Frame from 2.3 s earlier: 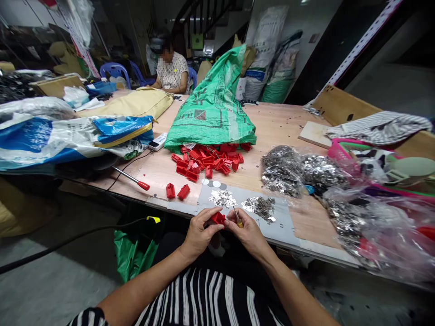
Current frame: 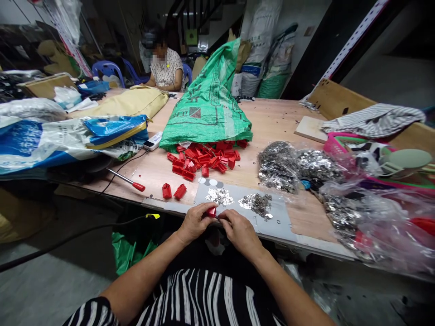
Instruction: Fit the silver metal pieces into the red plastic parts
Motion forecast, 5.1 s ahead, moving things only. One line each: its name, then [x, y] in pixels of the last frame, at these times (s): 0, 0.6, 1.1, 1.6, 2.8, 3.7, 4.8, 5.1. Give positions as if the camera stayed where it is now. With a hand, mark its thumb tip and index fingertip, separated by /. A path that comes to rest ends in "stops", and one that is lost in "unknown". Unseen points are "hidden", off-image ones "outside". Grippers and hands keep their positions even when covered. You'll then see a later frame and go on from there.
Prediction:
red plastic part: [211, 212] [209, 213] [211, 218] [178, 190] [177, 186] stops
small yellow-handled screwdriver: [220, 218] [221, 222] [222, 218] hidden hidden hidden [228, 215] [240, 208]
left hand: [215, 218]/[218, 205] [205, 208]/[204, 209] [206, 209]/[208, 212] [189, 201]/[186, 191] [212, 220]/[209, 211] [214, 221]/[209, 211] [215, 219]/[217, 207] [216, 220]/[216, 208]
right hand: [223, 219]/[217, 219] [222, 220]/[214, 204] [221, 216]/[212, 211] [217, 192]/[212, 186] [254, 202]/[251, 202] [243, 201]/[241, 201] [224, 214]/[219, 215] [229, 211]/[225, 210]

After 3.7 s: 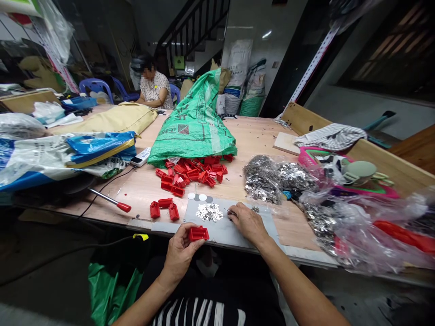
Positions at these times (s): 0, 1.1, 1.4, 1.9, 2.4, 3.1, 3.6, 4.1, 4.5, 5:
red plastic part: [198, 234] [202, 233] [202, 232] [205, 241] [208, 247] [189, 234] [188, 233] [189, 231] [193, 230] [197, 231]
small yellow-handled screwdriver: hidden [217, 231] [228, 223] [220, 231] [222, 238] [214, 215] [215, 214] [216, 213] [223, 216] [225, 218]
left hand: [203, 239]/[198, 228] [204, 237]/[206, 224] [205, 237]/[204, 224] [209, 244]/[212, 232] [213, 254]/[213, 240] [194, 238]/[189, 227] [193, 236]/[188, 227] [193, 232]/[189, 225] [195, 232]/[192, 224] [198, 232]/[196, 216]
right hand: [232, 214]/[230, 215] [213, 230]/[208, 232] [218, 226]/[214, 226] [211, 234]/[217, 235] [215, 244]/[216, 242] [212, 217]/[210, 218] [209, 213]/[207, 214] [212, 213]/[212, 215] [216, 218]/[213, 219] [216, 220]/[217, 222]

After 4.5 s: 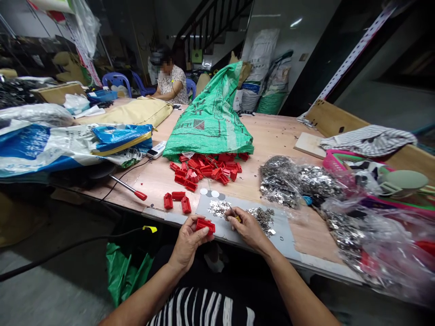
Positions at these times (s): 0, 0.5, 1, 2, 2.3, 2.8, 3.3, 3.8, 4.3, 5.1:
red plastic part: [205, 225] [209, 227] [210, 227] [209, 228] [209, 228] [212, 230] [215, 236] [214, 232] [210, 225] [211, 223]
small yellow-handled screwdriver: [236, 216] [238, 217] [236, 221] [234, 217] [237, 215] [230, 228] [230, 228] [236, 224] [224, 231] [222, 231]
left hand: [208, 228]/[204, 219] [211, 228]/[209, 212] [213, 229]/[210, 212] [212, 231]/[210, 213] [212, 231]/[209, 212] [218, 236]/[217, 224] [218, 239]/[223, 228] [220, 239]/[219, 224] [214, 231]/[218, 214] [214, 230]/[221, 214]
right hand: [229, 216]/[226, 216] [229, 218]/[229, 220] [225, 221]/[226, 220] [233, 217]/[232, 218] [235, 217]/[233, 218] [220, 226]/[224, 231] [219, 227]/[225, 234] [230, 224]/[230, 229] [226, 233]/[224, 233] [225, 233]/[221, 234]

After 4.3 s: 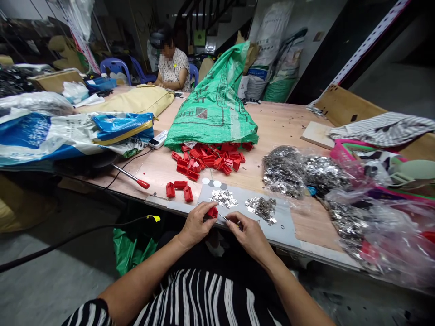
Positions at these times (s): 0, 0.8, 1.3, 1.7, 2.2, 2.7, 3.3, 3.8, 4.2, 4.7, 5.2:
red plastic part: [212, 213] [213, 211] [214, 212] [212, 213] [216, 217] [215, 219] [184, 189] stops
red plastic part: hidden hidden hidden hidden hidden hidden hidden [222, 177] [217, 213] [217, 219] [216, 219]
small yellow-handled screwdriver: [226, 219] [224, 219] [223, 219] [231, 216] [229, 220] hidden hidden hidden [234, 221] [253, 203] [261, 198]
left hand: [216, 219]/[221, 203] [216, 218]/[223, 203] [216, 218]/[222, 206] [217, 220]/[218, 209] [213, 210]/[214, 213] [211, 213]/[210, 217] [181, 197]/[187, 191] [191, 204]/[196, 193] [215, 215]/[222, 206] [221, 223]/[217, 213] [220, 224]/[216, 214]
right hand: [228, 221]/[226, 221] [227, 221]/[222, 222] [225, 220]/[221, 221] [233, 220]/[228, 216] [227, 222]/[219, 210] [228, 213]/[219, 213] [228, 184]/[224, 179] [226, 187]/[221, 183] [228, 222]/[219, 211] [255, 208]/[253, 205] [256, 200]/[256, 202]

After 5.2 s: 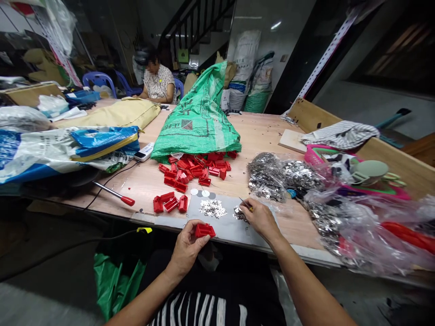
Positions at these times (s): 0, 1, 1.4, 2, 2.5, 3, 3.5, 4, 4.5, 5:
red plastic part: [205, 231] [204, 230] [206, 227] [208, 233] [209, 230] [206, 230] [208, 233] [209, 231] [212, 236] [212, 240]
small yellow-handled screwdriver: [247, 205] [245, 202] [232, 217] [223, 228] [227, 225] [224, 229] [224, 228] [228, 226] [228, 227] [226, 233]
left hand: [209, 235]/[205, 226] [209, 234]/[205, 224] [209, 231]/[207, 219] [210, 237]/[213, 223] [211, 235]/[212, 221] [209, 236]/[208, 222] [211, 237]/[211, 223] [211, 236]/[211, 222] [213, 238]/[217, 226] [216, 248]/[217, 234]
right hand: [243, 206]/[242, 209] [241, 202]/[240, 205] [226, 217]/[226, 221] [218, 228]/[214, 231] [222, 225]/[219, 227] [218, 229]/[214, 231] [218, 229]/[217, 231] [219, 226]/[222, 230] [217, 229]/[223, 227] [218, 237]/[219, 232]

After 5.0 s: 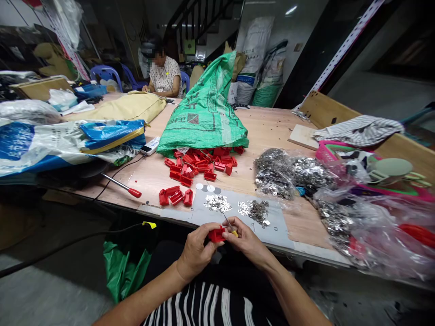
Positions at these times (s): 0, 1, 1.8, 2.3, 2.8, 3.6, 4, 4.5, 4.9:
red plastic part: [217, 235] [198, 219] [199, 217] [204, 219] [205, 222] [205, 218] [206, 218] [203, 219] [203, 221]
small yellow-handled screwdriver: [231, 228] [224, 209] [220, 211] [218, 227] [226, 223] [216, 224] [216, 223] [216, 221] hidden
left hand: [221, 242]/[222, 228] [201, 222]/[196, 214] [200, 217]/[196, 202] [206, 218]/[207, 206] [208, 222]/[208, 206] [210, 224]/[214, 210] [209, 223]/[215, 210] [210, 225]/[210, 213] [201, 214]/[200, 218]
right hand: [223, 232]/[224, 227] [217, 212]/[215, 209] [213, 213]/[215, 217] [215, 228]/[212, 232] [219, 227]/[216, 222] [219, 226]/[213, 224] [219, 225]/[214, 225] [218, 222]/[213, 220] [215, 225]/[208, 211]

